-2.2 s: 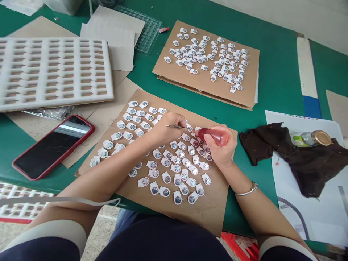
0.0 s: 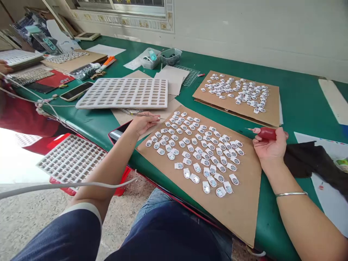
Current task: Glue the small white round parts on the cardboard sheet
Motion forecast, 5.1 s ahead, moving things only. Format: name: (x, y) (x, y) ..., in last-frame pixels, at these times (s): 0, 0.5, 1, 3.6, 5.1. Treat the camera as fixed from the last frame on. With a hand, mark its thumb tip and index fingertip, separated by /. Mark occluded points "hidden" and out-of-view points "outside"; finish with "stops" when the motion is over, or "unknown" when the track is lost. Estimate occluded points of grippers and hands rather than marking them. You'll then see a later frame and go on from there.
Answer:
red glue squeeze bottle: (269, 133) (289, 154) (306, 165) (274, 141) (259, 145)
metal tweezers: (147, 116) (157, 114) (163, 117) (221, 144) (218, 168)
cardboard sheet with rows of small white parts: (202, 159) (197, 152) (205, 155) (224, 153) (224, 153)
left hand: (160, 119)/(156, 117) (167, 118)/(163, 117) (175, 122)/(172, 121) (230, 149)/(232, 151) (231, 157)/(224, 161)
right hand: (281, 129)/(271, 130) (310, 151)/(291, 151) (334, 164)/(311, 163) (272, 137)/(268, 136) (250, 141)/(254, 141)

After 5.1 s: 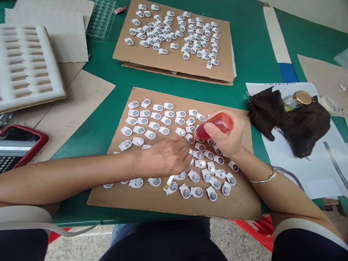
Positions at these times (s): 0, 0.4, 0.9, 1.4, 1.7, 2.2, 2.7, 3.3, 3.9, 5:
red glue squeeze bottle: (214, 126) (215, 125) (216, 125) (216, 125) (216, 125) (218, 126) (219, 128) (218, 131) (240, 121) (223, 143)
metal tweezers: (174, 174) (174, 174) (174, 174) (174, 173) (174, 173) (173, 172) (173, 170) (173, 168) (171, 148) (171, 144)
left hand: (186, 153)/(181, 157) (187, 153)/(182, 157) (186, 153)/(181, 157) (187, 153)/(181, 157) (186, 153)/(181, 157) (187, 153)/(182, 157) (185, 151)/(181, 157) (185, 149)/(181, 156) (181, 146)/(184, 152) (184, 145)/(185, 149)
right hand: (203, 125)/(209, 121) (204, 124)/(210, 120) (205, 122)/(212, 121) (205, 125)/(210, 121) (206, 124)/(211, 121) (205, 125)/(214, 122) (205, 128)/(213, 125) (204, 134)/(211, 127) (227, 119)/(229, 116) (210, 142)/(219, 135)

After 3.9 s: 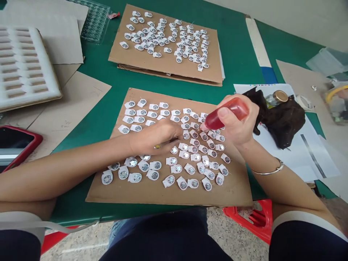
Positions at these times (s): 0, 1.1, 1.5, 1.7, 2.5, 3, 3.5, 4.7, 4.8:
red glue squeeze bottle: (226, 115) (213, 135) (212, 135) (212, 136) (211, 138) (213, 138) (211, 137) (242, 112) (241, 104)
metal tweezers: (167, 143) (167, 140) (167, 139) (167, 138) (168, 136) (167, 134) (168, 134) (168, 128) (171, 123)
left hand: (177, 141)/(179, 146) (179, 140)/(180, 143) (179, 140)/(180, 142) (179, 140)/(181, 141) (178, 139)/(180, 141) (177, 138)/(180, 139) (178, 138)/(180, 139) (181, 132)/(184, 133) (181, 128)/(184, 129)
right hand: (215, 113)/(217, 111) (202, 135)/(209, 128) (202, 136)/(209, 130) (200, 137)/(208, 130) (199, 140)/(207, 132) (203, 139)/(210, 131) (200, 139)/(208, 131) (242, 107)/(232, 108) (244, 97)/(235, 101)

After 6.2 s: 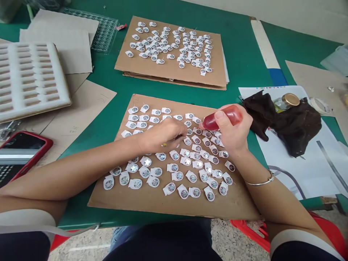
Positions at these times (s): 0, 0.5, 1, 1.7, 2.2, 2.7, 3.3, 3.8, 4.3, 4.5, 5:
red glue squeeze bottle: (222, 117) (213, 124) (211, 126) (212, 126) (213, 125) stops
metal tweezers: (173, 141) (171, 123) (171, 124) (171, 125) (171, 124) (171, 125) (171, 126) (171, 128) (172, 132) (175, 148) (176, 163)
left hand: (181, 137)/(183, 142) (184, 131)/(184, 132) (184, 131)/(184, 132) (183, 131)/(183, 132) (182, 131)/(183, 132) (183, 132)/(184, 133) (183, 132)/(183, 133) (180, 133)/(184, 134) (181, 133)/(183, 136) (181, 138)/(181, 144) (183, 142)/(182, 148)
right hand: (215, 113)/(219, 115) (204, 122)/(210, 120) (200, 124)/(208, 120) (201, 123)/(209, 121) (203, 122)/(210, 120) (204, 121)/(211, 120) (205, 120)/(212, 119) (205, 120)/(212, 119) (204, 120)/(212, 119) (203, 122)/(211, 120) (207, 122)/(214, 119)

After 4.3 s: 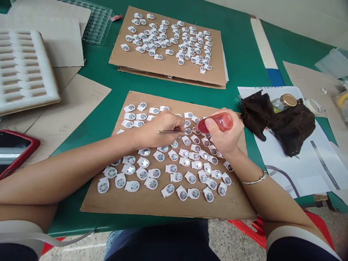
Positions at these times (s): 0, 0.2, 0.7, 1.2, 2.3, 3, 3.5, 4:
metal tweezers: (171, 132) (174, 148) (175, 164) stops
left hand: (180, 133)/(182, 136) (180, 138)/(180, 144) (182, 143)/(181, 148) (182, 143)/(179, 149) (184, 142)/(180, 149) (184, 142)/(180, 149) (183, 142)/(180, 149) (181, 142)/(180, 150)

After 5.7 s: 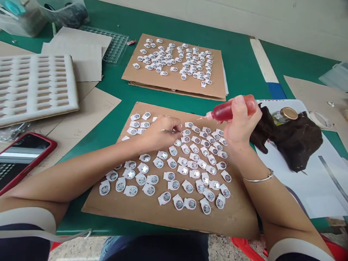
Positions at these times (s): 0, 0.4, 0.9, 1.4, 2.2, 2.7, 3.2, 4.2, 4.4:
red glue squeeze bottle: (232, 109) (231, 109) (229, 110) (218, 114) (204, 120) stops
metal tweezers: (172, 131) (172, 132) (174, 134) (177, 148) (175, 160) (176, 160) (176, 159) (173, 148) (173, 145)
left hand: (179, 133)/(180, 136) (180, 132)/(181, 133) (181, 134)/(182, 135) (180, 139)/(181, 143) (179, 140)/(179, 147) (180, 140)/(179, 148) (179, 140)/(180, 147) (178, 139)/(180, 143) (179, 138)/(181, 142)

